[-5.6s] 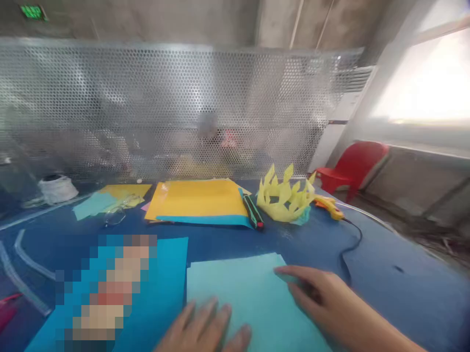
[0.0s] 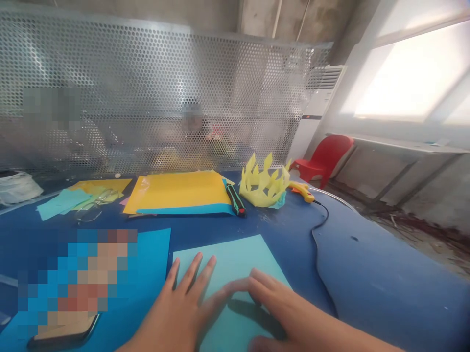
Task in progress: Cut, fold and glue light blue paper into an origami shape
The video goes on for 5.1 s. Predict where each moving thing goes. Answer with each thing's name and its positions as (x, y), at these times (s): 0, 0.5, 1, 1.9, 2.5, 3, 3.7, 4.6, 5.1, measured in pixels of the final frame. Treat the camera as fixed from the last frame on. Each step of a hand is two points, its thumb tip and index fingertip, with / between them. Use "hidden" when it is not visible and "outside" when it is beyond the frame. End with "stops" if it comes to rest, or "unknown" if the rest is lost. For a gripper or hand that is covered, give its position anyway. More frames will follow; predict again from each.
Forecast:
light blue paper sheet: (231, 279) (232, 291) (229, 279) (226, 243) (235, 266) (245, 264) (192, 291) (256, 223) (249, 283)
left hand: outside/(235, 283) outside/(228, 319) outside/(228, 345) (226, 263)/(226, 286) (194, 215)/(189, 231) (221, 225)/(224, 235) (195, 210)/(184, 225) (147, 169)/(142, 177) (201, 230)/(193, 240)
right hand: outside/(225, 295) (313, 325)/(279, 308) outside/(248, 345) (246, 268)/(244, 276) (254, 214)/(263, 226) (234, 227)/(228, 232) (277, 223)/(284, 226) (268, 187)/(273, 196) (267, 206)/(272, 229)

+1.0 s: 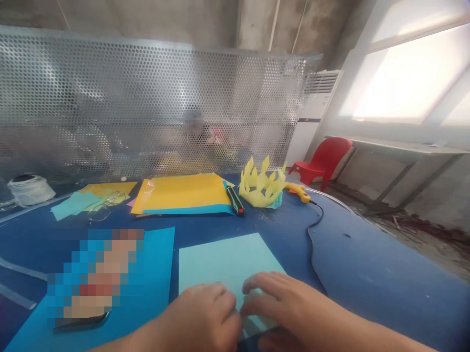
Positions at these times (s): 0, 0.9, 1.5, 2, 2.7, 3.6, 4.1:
light blue paper sheet: (229, 272) (226, 237) (232, 253) (242, 252) (196, 276) (252, 218) (245, 267)
left hand: (235, 337)/(228, 324) (225, 252)/(225, 270) (198, 208)/(193, 221) (219, 217)/(222, 226) (198, 204)/(189, 218) (157, 172)/(152, 178) (204, 220)/(197, 230)
right hand: (265, 340)/(244, 320) (242, 253)/(241, 261) (246, 206)/(255, 217) (231, 219)/(226, 224) (268, 217)/(275, 219) (260, 186)/(266, 194) (257, 200)/(263, 220)

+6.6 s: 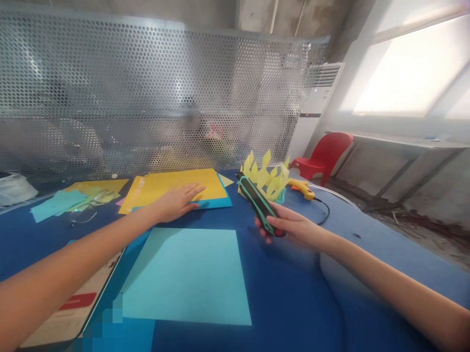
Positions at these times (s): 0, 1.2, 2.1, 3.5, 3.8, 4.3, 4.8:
light blue paper sheet: (191, 274) (209, 298) (192, 293) (205, 303) (212, 300) (201, 304) (197, 306)
green and black utility knife: (259, 205) (256, 207) (272, 201) (263, 240) (260, 244) (260, 243) (265, 242)
left hand: (199, 211)/(203, 200) (210, 351)/(217, 261) (199, 248)/(188, 241) (195, 274)/(200, 245) (206, 269)/(205, 248) (238, 338)/(241, 278) (230, 350)/(248, 309)
right hand: (263, 216)/(253, 213) (262, 217)/(255, 214) (266, 204)/(262, 202) (270, 255)/(259, 235) (266, 251)/(256, 238) (262, 248)/(256, 238) (265, 253)/(266, 237)

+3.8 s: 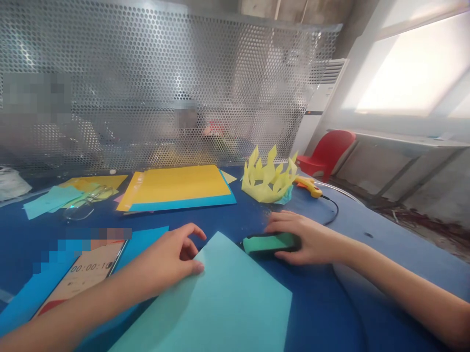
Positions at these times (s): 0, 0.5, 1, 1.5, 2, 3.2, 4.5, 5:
light blue paper sheet: (217, 303) (205, 307) (201, 309) (202, 306) (200, 306) (200, 306) (216, 301) (210, 293)
green and black utility knife: (269, 243) (268, 243) (274, 242) (277, 238) (276, 238) (276, 238) (296, 213) (293, 231)
left hand: (212, 272)/(210, 248) (248, 348)/(249, 281) outside/(258, 314) outside/(257, 313) (238, 349)/(258, 314) outside/(257, 310) (224, 291)/(227, 257) (209, 249)/(221, 241)
right hand: (276, 252)/(265, 238) (272, 248)/(264, 237) (275, 254)/(274, 237) (277, 247)/(278, 233) (274, 244)/(278, 233) (272, 240)/(273, 232) (291, 218)/(290, 214) (291, 237)/(296, 229)

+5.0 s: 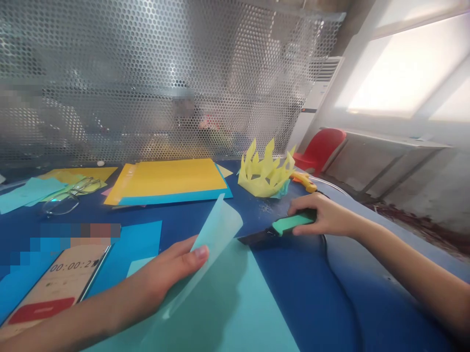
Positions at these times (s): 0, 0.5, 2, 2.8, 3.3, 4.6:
green and black utility knife: (291, 224) (279, 236) (278, 250) (278, 248) (276, 245) (266, 243)
right hand: (289, 230)/(293, 222) (277, 250)/(280, 232) (264, 261)/(281, 251) (266, 253)/(284, 247) (268, 253)/(278, 242) (267, 249)/(251, 231)

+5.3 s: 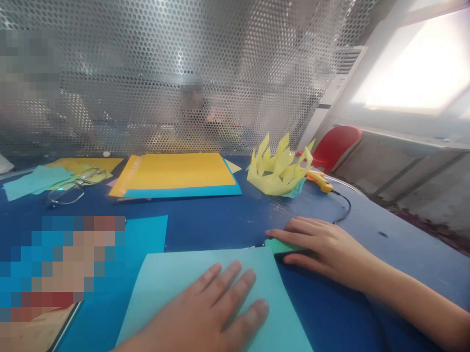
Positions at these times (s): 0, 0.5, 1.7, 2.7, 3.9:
left hand: (246, 342)/(261, 308) (243, 342)/(264, 309) outside/(264, 310) (246, 351)/(266, 308) (235, 327)/(230, 262)

